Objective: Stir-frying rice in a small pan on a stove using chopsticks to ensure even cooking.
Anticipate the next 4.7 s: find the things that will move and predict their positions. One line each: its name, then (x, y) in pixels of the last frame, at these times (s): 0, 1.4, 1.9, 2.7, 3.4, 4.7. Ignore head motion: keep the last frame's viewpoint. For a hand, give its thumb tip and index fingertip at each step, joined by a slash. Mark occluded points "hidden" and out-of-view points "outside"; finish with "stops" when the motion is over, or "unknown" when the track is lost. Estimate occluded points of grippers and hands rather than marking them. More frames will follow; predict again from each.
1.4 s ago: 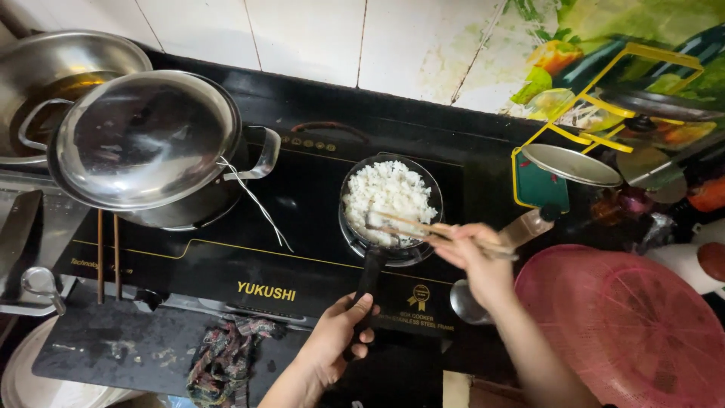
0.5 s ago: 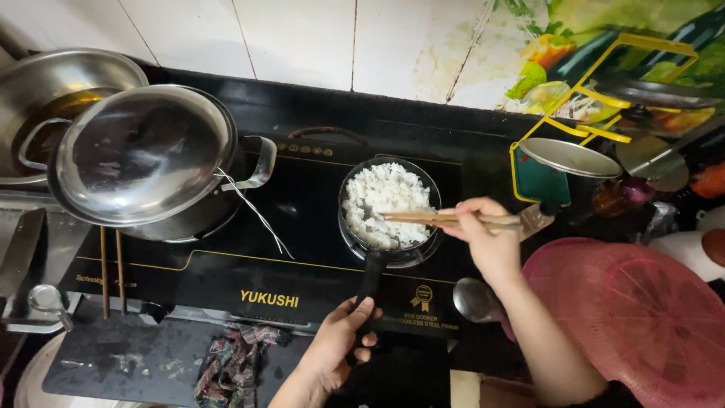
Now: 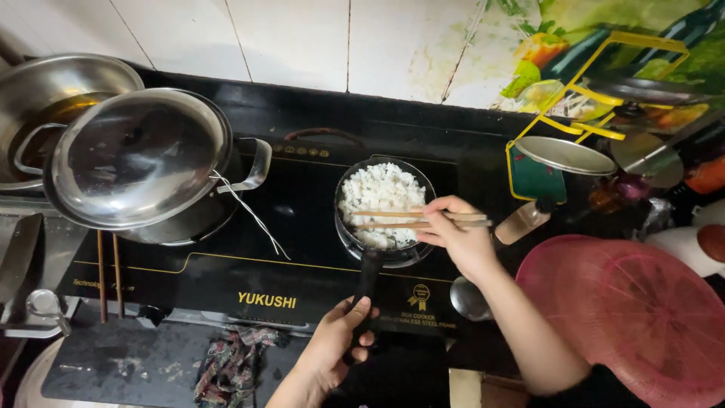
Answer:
pair of light wooden chopsticks: (423, 220) (439, 182) (453, 204) (468, 219) (460, 207) (453, 206)
left hand: (368, 298)/(365, 307) (367, 298)/(368, 305) (368, 298)/(365, 304) (286, 261)/(279, 252) stops
right hand: (429, 214)/(428, 214) (439, 163)/(439, 156) (460, 189)/(457, 182) (472, 201)/(461, 197) (462, 194)/(456, 188) (437, 196)/(424, 185)

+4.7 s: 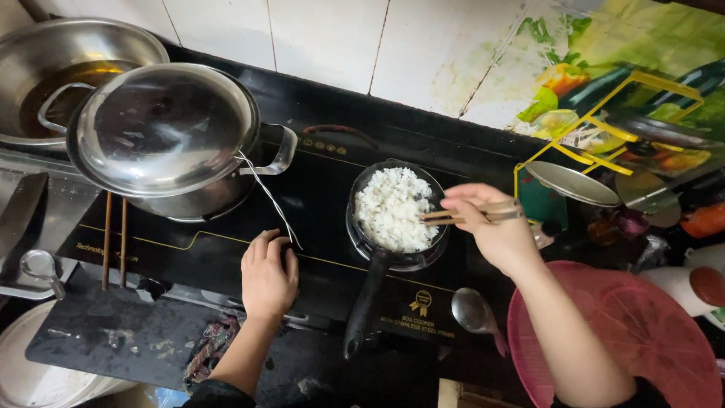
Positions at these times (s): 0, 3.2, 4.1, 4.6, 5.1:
small black frying pan with rice: (395, 212) (395, 212) (404, 224) stops
pair of light wooden chopsticks: (471, 214) (442, 224) (414, 248) (424, 274) (443, 229)
left hand: (290, 252)/(287, 244) outside (361, 302)/(366, 307) (355, 300)/(361, 304) (346, 290)/(351, 279)
right hand: (456, 202)/(445, 191) (439, 220)/(432, 210) (405, 252)/(392, 248) (414, 275)/(401, 270) (437, 232)/(425, 235)

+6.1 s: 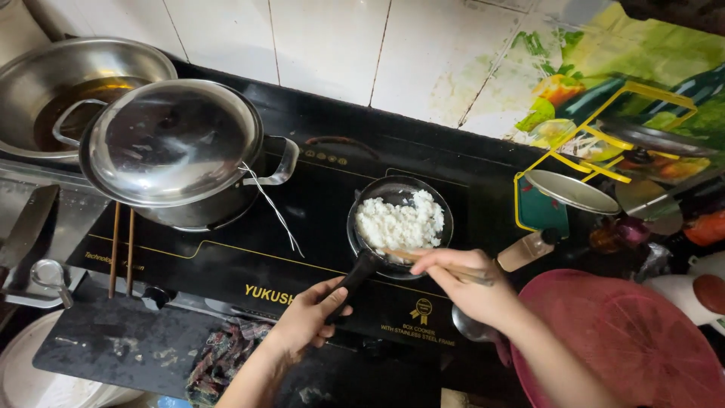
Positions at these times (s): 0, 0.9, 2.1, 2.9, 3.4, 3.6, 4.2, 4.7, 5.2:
pair of light wooden chopsticks: (439, 265) (453, 250) (430, 210) (449, 226) (455, 229) (470, 206) (464, 241) (451, 249) (460, 268)
right hand: (428, 268)/(414, 275) (446, 256)/(433, 264) (425, 214)/(414, 223) (443, 231)/(433, 237) (445, 230)/(431, 234) (463, 205)/(447, 210) (455, 233)/(455, 226) (441, 250)/(431, 244) (450, 266)/(439, 260)

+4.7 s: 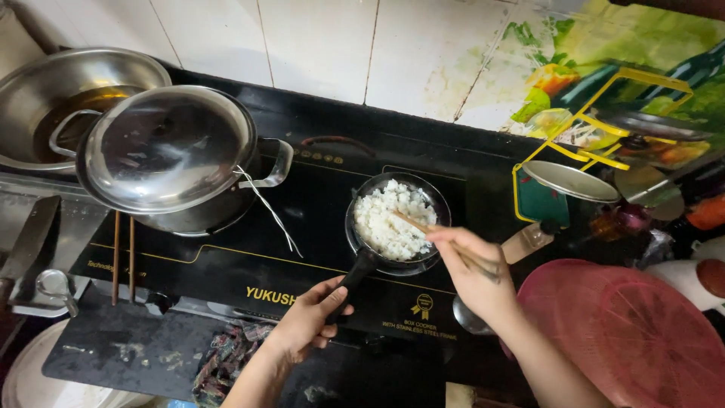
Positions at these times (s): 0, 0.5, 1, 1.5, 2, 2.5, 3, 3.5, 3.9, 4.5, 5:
pair of light wooden chopsticks: (447, 244) (457, 262) (416, 266) (442, 267) (446, 237) (448, 222) (439, 219) (466, 202) (440, 232) (449, 227) (473, 205)
right hand: (437, 245)/(427, 240) (447, 261)/(436, 255) (409, 273)/(398, 274) (433, 269)/(422, 275) (435, 237)/(425, 240) (439, 217)/(429, 217) (429, 214)/(415, 217) (456, 195)/(445, 194) (431, 230)/(415, 234) (439, 225)/(425, 228) (460, 202)/(453, 204)

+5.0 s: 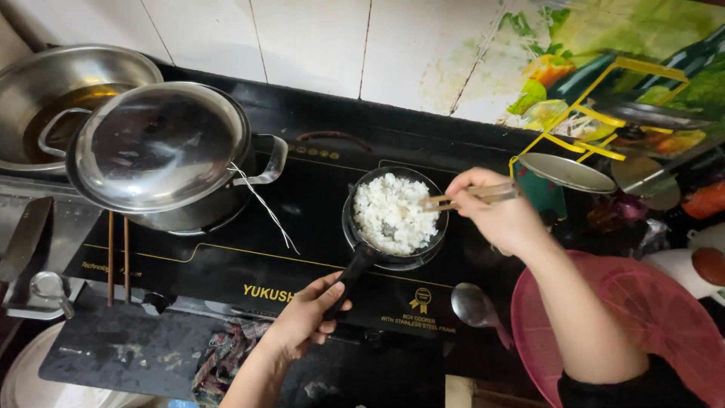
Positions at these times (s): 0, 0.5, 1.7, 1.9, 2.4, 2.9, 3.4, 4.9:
pair of light wooden chopsticks: (469, 197) (467, 190) (484, 221) (450, 241) (455, 233) (442, 219) (450, 189) (440, 208)
right hand: (456, 194)/(449, 196) (453, 187)/(448, 191) (470, 219)/(468, 213) (434, 241)/(429, 237) (448, 227)/(441, 230) (433, 209)/(425, 212) (436, 181)/(426, 181) (428, 207)/(416, 207)

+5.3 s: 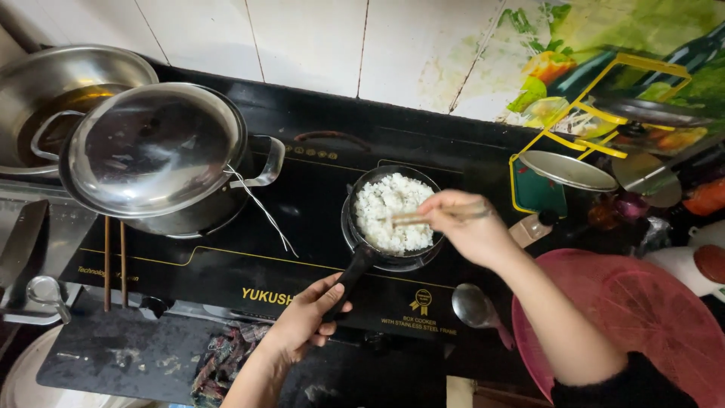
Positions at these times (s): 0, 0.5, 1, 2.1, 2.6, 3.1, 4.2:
pair of light wooden chopsticks: (438, 214) (473, 193) (449, 212) (457, 225) (453, 228) (449, 232) (448, 283)
left hand: (341, 285)/(347, 274) (340, 286)/(348, 274) (341, 286)/(349, 273) (341, 286)/(347, 274) (341, 285)/(349, 274) (343, 287)/(344, 281) (396, 207)/(405, 197)
right hand: (430, 216)/(419, 217) (460, 182)/(456, 178) (442, 205)/(442, 204) (466, 213)/(465, 213) (464, 216)/(461, 215) (457, 220)/(454, 220) (440, 291)/(436, 296)

